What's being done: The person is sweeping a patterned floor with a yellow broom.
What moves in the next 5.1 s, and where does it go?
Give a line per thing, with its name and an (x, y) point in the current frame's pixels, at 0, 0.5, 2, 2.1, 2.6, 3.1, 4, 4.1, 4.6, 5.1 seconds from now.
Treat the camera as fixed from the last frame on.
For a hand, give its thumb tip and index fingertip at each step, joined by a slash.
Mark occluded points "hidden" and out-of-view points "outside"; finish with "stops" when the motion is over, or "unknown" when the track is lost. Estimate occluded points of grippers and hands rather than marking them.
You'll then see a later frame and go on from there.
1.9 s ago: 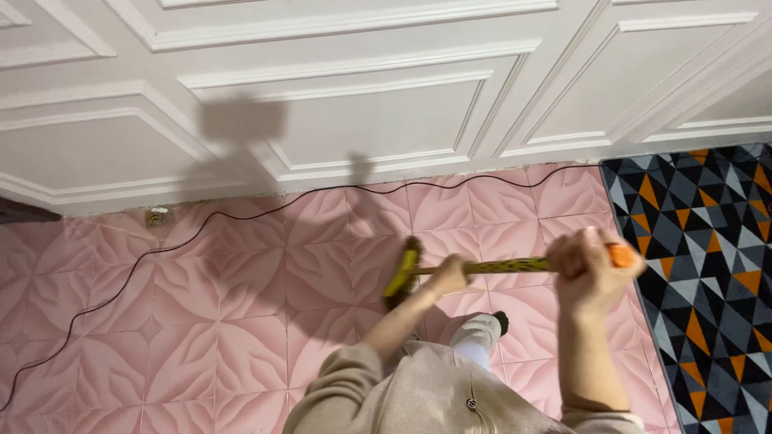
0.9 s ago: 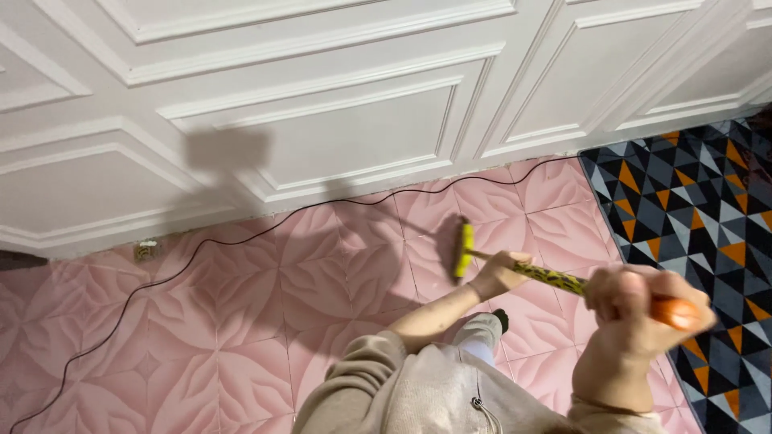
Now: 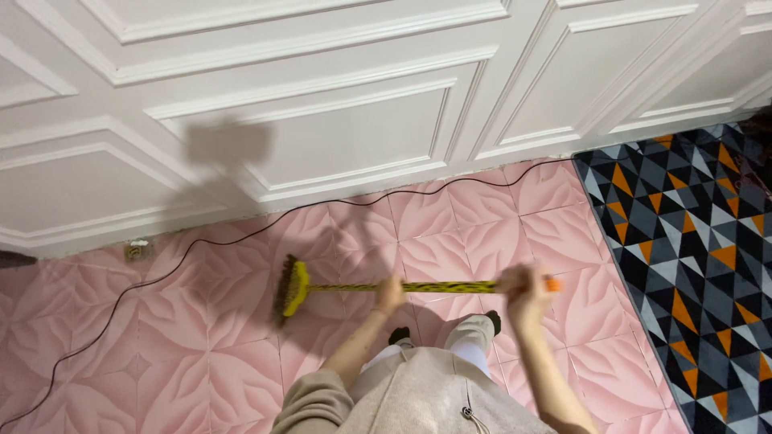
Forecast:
yellow broom with orange tip: (410, 287) (535, 297) (494, 256) (474, 252) (373, 271) (466, 290) (397, 309) (393, 308) (515, 290) (466, 297)
left hand: (403, 284)/(405, 283) (534, 303)/(537, 299) (499, 257)/(504, 255) (475, 253)/(475, 250) (378, 266)/(371, 268) (463, 286)/(460, 290) (401, 302)/(396, 301) (396, 304)/(392, 306) (520, 293)/(511, 291) (468, 297)/(459, 296)
right hand: (530, 263)/(527, 283) (607, 308)/(601, 337) (527, 233)/(533, 253) (534, 210)/(537, 234) (454, 230)/(457, 248) (555, 320)/(566, 348) (494, 277)/(495, 295) (498, 281)/(499, 299) (594, 323)/(595, 339) (582, 253)/(587, 280)

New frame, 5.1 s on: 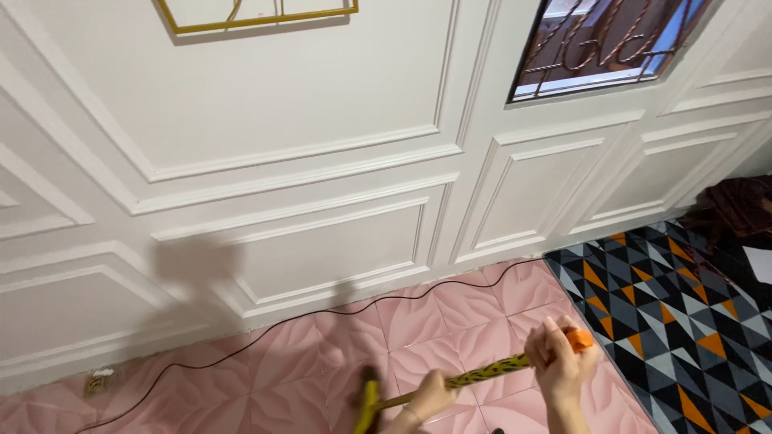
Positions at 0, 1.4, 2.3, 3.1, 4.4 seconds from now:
yellow broom with orange tip: (455, 382) (464, 386) (491, 370) (373, 394) (396, 383)
left hand: (458, 385)/(449, 386) (472, 396)/(460, 396) (497, 371)/(491, 377) (377, 396)/(369, 395) (400, 390)/(390, 389)
right hand: (543, 326)/(552, 351) (537, 344)/(539, 363) (551, 365)/(555, 373) (444, 357)/(444, 362) (461, 345)/(460, 355)

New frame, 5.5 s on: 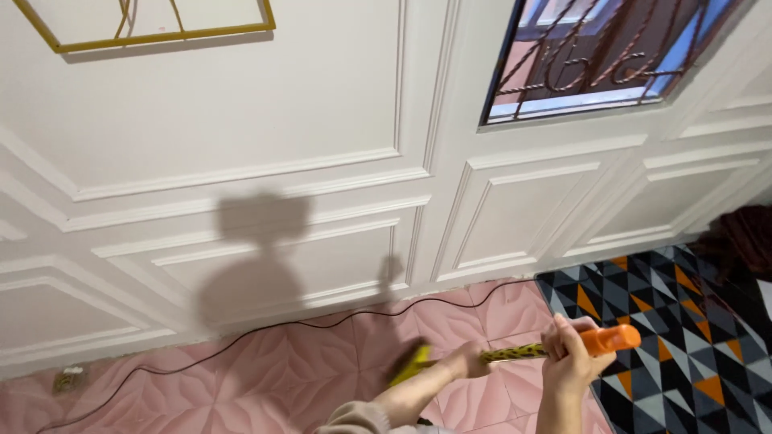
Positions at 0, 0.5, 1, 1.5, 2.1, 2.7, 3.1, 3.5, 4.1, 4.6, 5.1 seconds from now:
yellow broom with orange tip: (491, 356) (371, 371) (499, 301) (474, 297) (423, 304) (526, 287) (441, 302) (373, 352) (509, 300) (380, 359) (343, 393)
left hand: (494, 363)/(488, 362) (371, 372)/(367, 378) (498, 319)/(485, 322) (473, 306)/(466, 315) (421, 313)/(415, 322) (528, 301)/(518, 309) (443, 317)/(442, 327) (369, 358)/(367, 360) (513, 314)/(502, 324) (382, 366)/(379, 372) (346, 394)/(343, 391)
right hand: (555, 322)/(561, 336) (435, 349)/(438, 351) (535, 265)/(548, 282) (503, 255)/(517, 263) (481, 255)/(492, 265) (554, 259)/(560, 258) (481, 257)/(488, 263) (432, 326)/(436, 330) (513, 269)/(519, 273) (430, 326)/(438, 336) (415, 378)/(414, 386)

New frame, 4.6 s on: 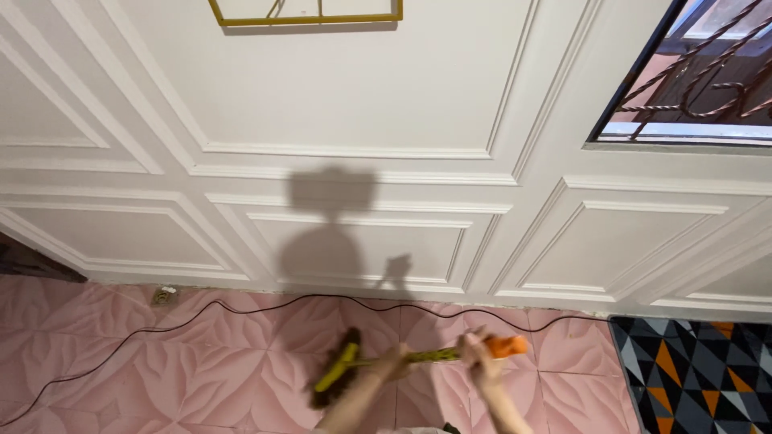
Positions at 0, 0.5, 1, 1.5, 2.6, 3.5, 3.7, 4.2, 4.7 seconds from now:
yellow broom with orange tip: (414, 357) (373, 378) (412, 422) (299, 412) outside outside outside outside outside
left hand: (414, 362)/(410, 367) (374, 378)/(372, 375) (443, 430)/(448, 433) (308, 406)/(310, 404) outside outside outside (393, 431)/(390, 417) outside
right hand: (472, 340)/(478, 352) (446, 386)/(444, 394) (366, 432)/outside (364, 432)/outside outside outside outside outside outside

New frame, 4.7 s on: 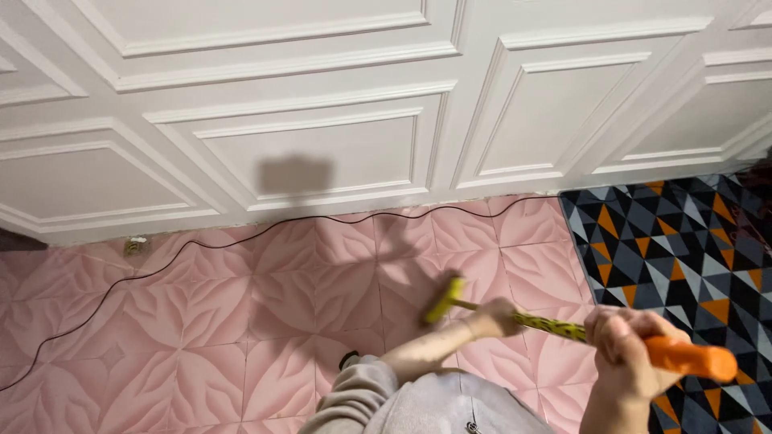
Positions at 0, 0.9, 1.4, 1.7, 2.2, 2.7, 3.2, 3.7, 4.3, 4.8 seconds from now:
yellow broom with orange tip: (523, 319) (377, 280) (435, 239) (446, 248) (364, 273) (421, 248) (447, 272) (351, 291) (496, 291) (407, 287)
left hand: (522, 327)/(518, 323) (381, 273)/(374, 277) (447, 233)/(435, 246) (462, 248)/(449, 258) (367, 270)/(364, 272) (428, 253)/(420, 257) (459, 278)/(448, 280) (357, 284)/(351, 293) (508, 303)/(496, 305) (413, 289)/(404, 290)
right hand: (613, 321)/(616, 345) (442, 254)/(448, 263) (458, 195)/(460, 199) (422, 218)/(425, 217) (428, 257)/(422, 257) (487, 194)/(495, 219) (464, 226)/(473, 246) (406, 299)/(413, 313) (555, 239)/(556, 272) (466, 288)/(469, 299)

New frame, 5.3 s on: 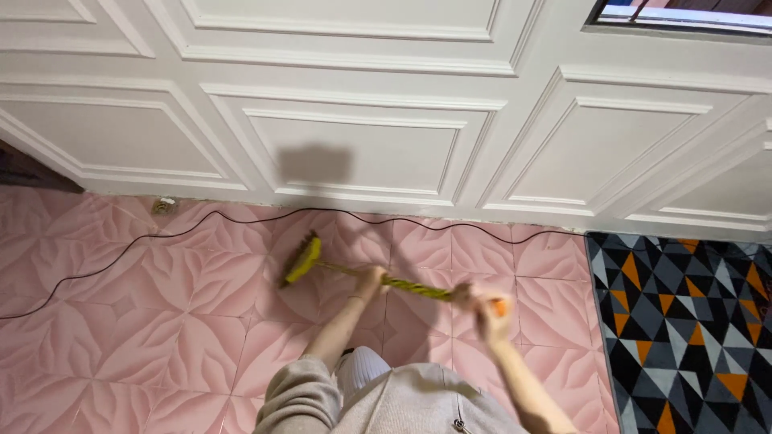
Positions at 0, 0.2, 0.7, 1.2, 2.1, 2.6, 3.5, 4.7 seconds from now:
yellow broom with orange tip: (393, 282) (460, 285) (466, 290) (324, 262) (341, 256) (289, 255) (338, 268) (347, 206)
left hand: (393, 277)/(387, 284) (461, 289)/(456, 287) (478, 302)/(466, 305) (343, 260)/(334, 273) (388, 277)/(388, 278) (319, 262)/(311, 266) (389, 295)/(382, 294) (365, 230)/(362, 228)
right hand: (477, 296)/(472, 311) (576, 270)/(570, 303) (493, 251)/(494, 269) (365, 249)/(364, 260) (277, 207)/(285, 216) (310, 240)/(312, 255) (266, 212)/(270, 226) (413, 173)/(409, 196)

